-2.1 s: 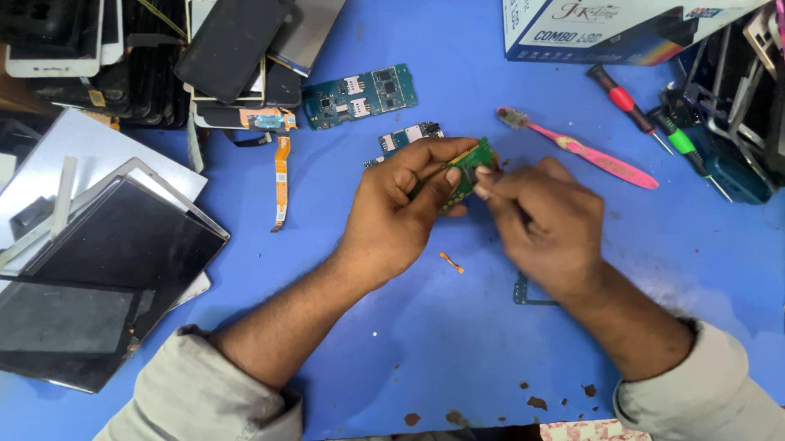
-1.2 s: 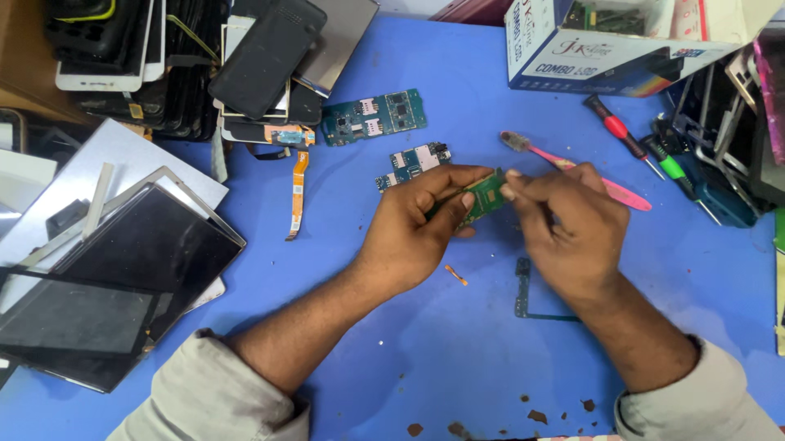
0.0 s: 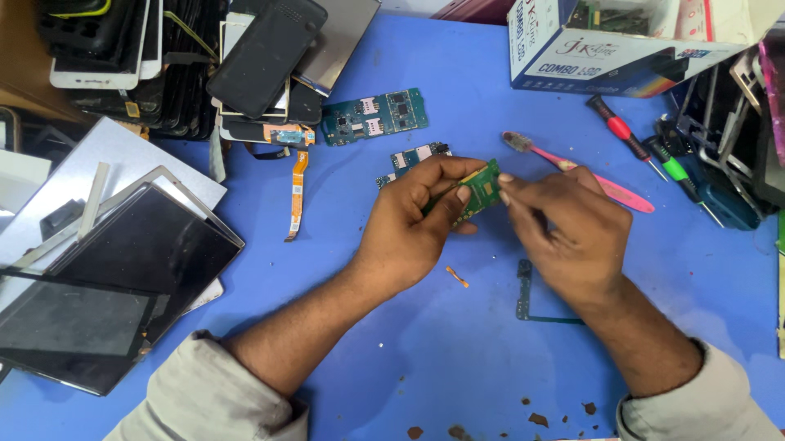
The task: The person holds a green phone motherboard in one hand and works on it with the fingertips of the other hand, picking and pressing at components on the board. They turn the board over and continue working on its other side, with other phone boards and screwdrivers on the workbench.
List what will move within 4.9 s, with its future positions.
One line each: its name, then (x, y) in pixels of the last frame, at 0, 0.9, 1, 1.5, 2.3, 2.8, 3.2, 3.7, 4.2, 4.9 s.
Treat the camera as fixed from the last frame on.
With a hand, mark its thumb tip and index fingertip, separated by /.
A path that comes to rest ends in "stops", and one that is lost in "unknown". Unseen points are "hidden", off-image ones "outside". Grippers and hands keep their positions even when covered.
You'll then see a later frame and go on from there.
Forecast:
right hand: (504, 191)/(507, 183) (495, 204)/(497, 190) (501, 195)/(502, 182) (497, 201)/(500, 188) (496, 200)/(498, 188) (497, 201)/(498, 186) (493, 201)/(494, 189) (493, 203)/(492, 192) (495, 198)/(497, 185) (491, 198)/(493, 185)

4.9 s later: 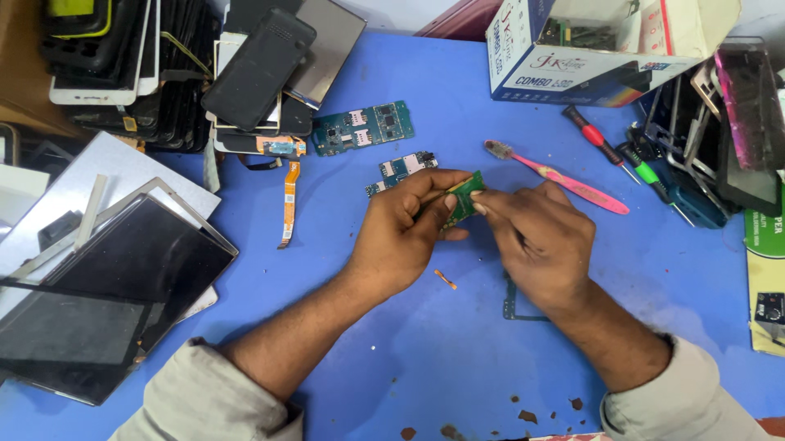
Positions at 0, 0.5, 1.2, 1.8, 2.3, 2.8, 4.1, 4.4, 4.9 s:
small metal blade: hidden hidden hidden hidden (494, 185) (478, 191) (461, 199) (463, 199) (463, 206)
left hand: (453, 197)/(472, 180) (452, 199)/(471, 182) (450, 200)/(470, 183) (447, 194)/(467, 178) (450, 196)/(469, 177) (449, 190)/(464, 170) (463, 213)/(475, 170) (462, 209)/(477, 175) (464, 216)/(477, 180)
right hand: (477, 204)/(479, 191) (482, 208)/(480, 193) (486, 199)/(483, 189) (480, 206)/(480, 193) (498, 195)/(499, 171) (496, 197)/(497, 185) (475, 204)/(480, 196) (481, 203)/(491, 203) (484, 206)/(488, 208)

